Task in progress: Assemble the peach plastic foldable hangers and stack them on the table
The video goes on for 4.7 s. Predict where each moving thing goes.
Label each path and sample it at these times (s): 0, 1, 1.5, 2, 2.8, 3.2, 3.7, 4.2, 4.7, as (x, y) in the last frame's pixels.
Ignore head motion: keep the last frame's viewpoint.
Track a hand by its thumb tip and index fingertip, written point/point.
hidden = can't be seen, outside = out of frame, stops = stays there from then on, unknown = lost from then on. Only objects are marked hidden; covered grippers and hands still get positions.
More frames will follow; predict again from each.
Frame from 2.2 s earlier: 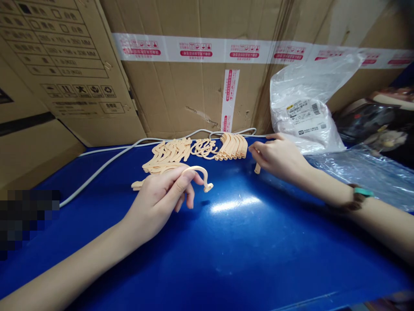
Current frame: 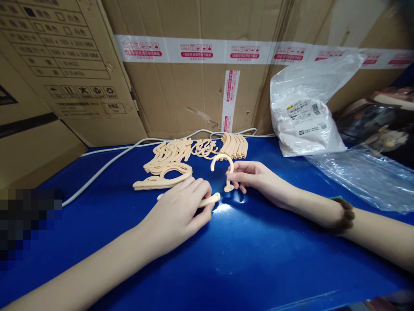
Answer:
peach plastic hanger arm: (201, 203) (207, 195) (209, 199) (212, 200) stops
left hand: (214, 202)/(206, 207) (211, 197)/(218, 196) (214, 203)/(219, 202) stops
right hand: (227, 177)/(229, 180) (228, 179)/(222, 162) (227, 182)/(222, 168) (226, 182)/(224, 169) (230, 183)/(219, 165) (229, 181)/(219, 162) (228, 180)/(222, 164) stops

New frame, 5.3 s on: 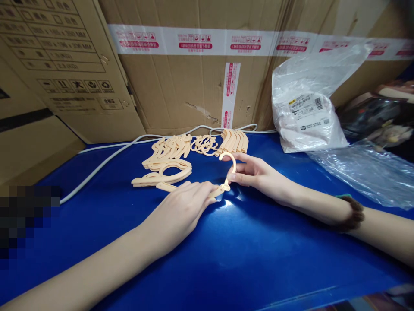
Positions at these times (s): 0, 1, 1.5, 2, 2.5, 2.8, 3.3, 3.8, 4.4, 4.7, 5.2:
peach plastic hanger hook: (234, 160) (235, 160) (234, 160) (236, 159) (234, 160) (229, 161) (231, 161) (224, 160) (207, 161) (210, 162) (214, 164)
peach plastic hanger arm: (213, 194) (214, 194) (214, 194) (215, 193) (215, 193) (210, 203) (203, 214) (198, 212) (191, 212) stops
peach plastic hanger arm: (246, 140) (246, 140) (246, 140) (246, 140) (246, 140) (246, 140) (247, 140) (254, 132) (242, 140) (233, 187) (230, 186)
left hand: (216, 198)/(218, 196) (216, 199)/(218, 197) (216, 199)/(218, 196) (216, 197)/(218, 198) (215, 196)/(221, 189) (223, 198)/(225, 197) (234, 197)/(227, 195) (226, 189)/(224, 189) (216, 182)/(215, 186) (214, 182)/(220, 187) (216, 184)/(220, 190)
right hand: (228, 177)/(221, 160) (229, 177)/(223, 152) (228, 178)/(221, 154) (228, 176)/(220, 149) (227, 179)/(218, 151) (240, 148)/(234, 143) (242, 143)/(247, 141) (255, 135)/(257, 133) (243, 145)/(242, 152) (230, 198)/(225, 194) (232, 192)/(229, 191)

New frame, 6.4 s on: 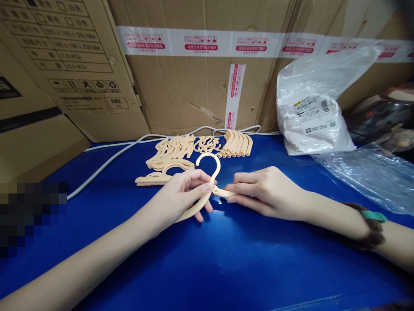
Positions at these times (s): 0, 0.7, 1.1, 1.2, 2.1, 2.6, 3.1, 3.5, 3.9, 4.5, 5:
peach plastic hanger hook: (217, 159) (219, 161) (228, 169) (229, 169) (225, 166) (232, 165) (234, 169) (232, 174) (232, 175) (235, 170) (236, 167)
peach plastic hanger arm: (193, 211) (196, 209) (205, 206) (205, 205) (201, 209) (228, 210) (241, 195) (241, 193) (242, 194) (226, 199) (225, 198)
peach plastic hanger arm: (228, 194) (228, 194) (240, 190) (240, 186) (231, 168) (234, 161) (232, 163) (230, 169) (229, 170) (241, 168) (244, 161)
left hand: (220, 186)/(216, 190) (219, 188)/(215, 191) (225, 205)/(210, 212) (224, 205)/(205, 213) (224, 208)/(210, 215) (224, 216)/(219, 214) (218, 198)/(212, 199) (215, 197)/(218, 194) (215, 200)/(219, 197) (188, 147)/(179, 149) (183, 140)/(179, 145)
right hand: (233, 200)/(227, 197) (233, 200)/(229, 200) (235, 203)/(240, 193) (234, 201)/(237, 185) (231, 191)/(227, 183) (244, 176)/(237, 177) (247, 169)/(240, 175) (245, 168)/(239, 174) (243, 168)/(239, 174) (229, 204)/(234, 204) (231, 203)/(233, 201)

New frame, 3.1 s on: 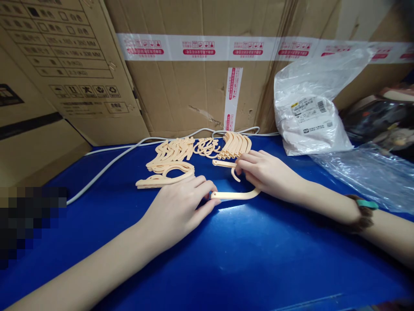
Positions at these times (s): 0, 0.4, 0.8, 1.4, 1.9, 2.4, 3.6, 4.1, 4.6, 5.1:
peach plastic hanger arm: (241, 196) (241, 195) (241, 195) (226, 201) (225, 200) (231, 190) (227, 193) (227, 193) (227, 196) (226, 196)
peach plastic hanger arm: (231, 164) (230, 170) (229, 172) (240, 170) (242, 162) (244, 159) (242, 156) (239, 162) stops
small peach hanger extension piece: hidden hidden hidden (184, 146) (186, 142) (193, 147) (210, 194) (212, 200) stops
left hand: (218, 199)/(212, 200) (215, 198)/(218, 196) (215, 202)/(219, 198) (187, 149)/(179, 151) (183, 143)/(179, 148) (190, 158)/(193, 160) (219, 198)/(204, 205) (216, 198)/(200, 201) (215, 201)/(201, 203) (215, 201)/(201, 205)
right hand: (246, 171)/(239, 176) (244, 170)/(238, 175) (242, 169)/(238, 176) (229, 205)/(234, 205) (230, 204)/(233, 202) (231, 195)/(231, 189) (232, 197)/(223, 189) (231, 199)/(221, 192) stops

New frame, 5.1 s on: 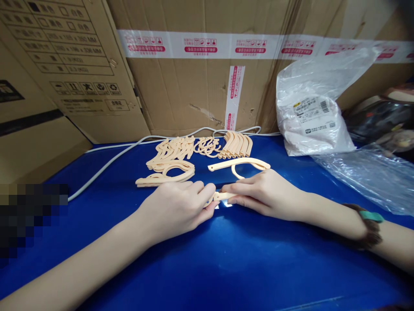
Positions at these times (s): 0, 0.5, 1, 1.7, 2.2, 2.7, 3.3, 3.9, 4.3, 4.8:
peach plastic hanger hook: (234, 168) (233, 168) (232, 168) (231, 170) (230, 171) (231, 170) (226, 162) (228, 167) (227, 166) (232, 157)
peach plastic hanger arm: (226, 196) (227, 197) (226, 199) (228, 201) (229, 205) (229, 204) (227, 189) (238, 190) (237, 202) (235, 197)
peach plastic hanger arm: (240, 161) (240, 161) (238, 159) (237, 162) (236, 163) (236, 162) (230, 158) (230, 162) (230, 160) (238, 152)
small peach hanger extension piece: (213, 200) (213, 201) (211, 203) (213, 207) (214, 211) (215, 208) (209, 198) (209, 198) (214, 191) (219, 184)
left hand: (215, 200)/(200, 205) (214, 199)/(201, 205) (213, 204)/(202, 208) (211, 206)/(203, 212) (213, 213)/(204, 217) (215, 212)/(205, 216) (210, 199)/(201, 206) (207, 199)/(199, 208) (206, 211)/(202, 218) (201, 195)/(210, 204)
right hand: (231, 201)/(220, 193) (232, 202)/(220, 195) (232, 203)/(223, 197) (233, 208)/(226, 203) (234, 214)/(225, 206) (234, 212)/(227, 207) (236, 185)/(232, 180) (240, 168)/(234, 171) (241, 172)/(231, 170) (242, 167)/(236, 162)

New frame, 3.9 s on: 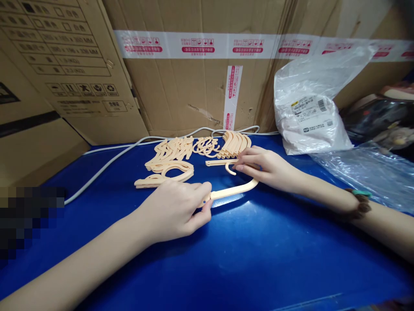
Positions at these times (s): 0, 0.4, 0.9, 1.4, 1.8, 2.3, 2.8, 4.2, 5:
peach plastic hanger hook: (227, 167) (226, 166) (231, 157) (231, 157) (229, 158) (226, 179) (223, 190) (211, 197) (211, 197)
peach plastic hanger arm: (237, 190) (236, 202) (234, 197) (234, 197) (233, 198) (228, 203) (214, 203) (198, 192) (198, 192)
peach plastic hanger arm: (228, 162) (228, 160) (236, 152) (238, 151) (237, 153) (230, 173) (238, 200) (210, 217) (210, 217)
small peach hanger extension piece: (208, 198) (212, 191) (218, 184) (219, 186) (224, 196) (217, 190) (220, 184) (215, 192) (215, 192)
left hand: (206, 200)/(198, 208) (205, 211)/(201, 218) (200, 195)/(209, 204) (212, 205)/(213, 203) (208, 203)/(212, 207) (204, 188)/(208, 192) (216, 198)/(208, 200) (199, 165)/(193, 177) (179, 151)/(169, 155)
right hand: (238, 168)/(233, 171) (240, 171)/(230, 170) (241, 167)/(235, 162) (240, 167)/(236, 161) (238, 170)/(234, 165) (238, 191)/(233, 187) (231, 226)/(238, 206) (232, 199)/(236, 194) (234, 192)/(238, 192)

